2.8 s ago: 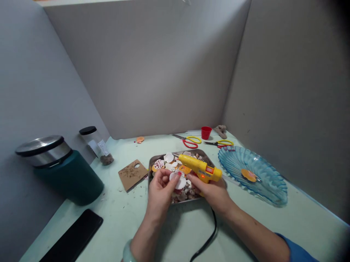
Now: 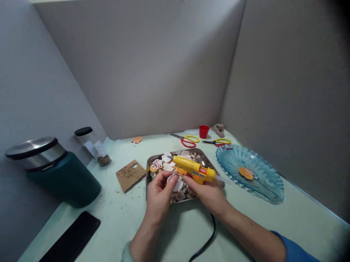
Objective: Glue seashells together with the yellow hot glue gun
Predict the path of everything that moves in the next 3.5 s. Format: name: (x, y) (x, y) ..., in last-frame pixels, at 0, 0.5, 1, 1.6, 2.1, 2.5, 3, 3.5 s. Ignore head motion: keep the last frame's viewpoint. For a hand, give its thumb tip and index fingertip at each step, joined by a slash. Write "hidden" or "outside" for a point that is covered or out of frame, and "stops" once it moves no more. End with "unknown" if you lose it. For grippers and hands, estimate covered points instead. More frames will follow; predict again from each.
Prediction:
left hand: (179, 175)/(175, 177) (178, 176)/(174, 178) (178, 174)/(175, 176) (180, 175)/(172, 174) (177, 174)/(169, 171) (182, 177)/(176, 176) (179, 176)/(174, 172) (181, 180)/(173, 170)
right hand: (184, 174)/(182, 169) (183, 175)/(181, 171) (183, 174)/(181, 171) (183, 175)/(182, 174) (186, 171)/(189, 174) (184, 175)/(185, 173) (182, 177)/(184, 179) (183, 179)/(182, 178)

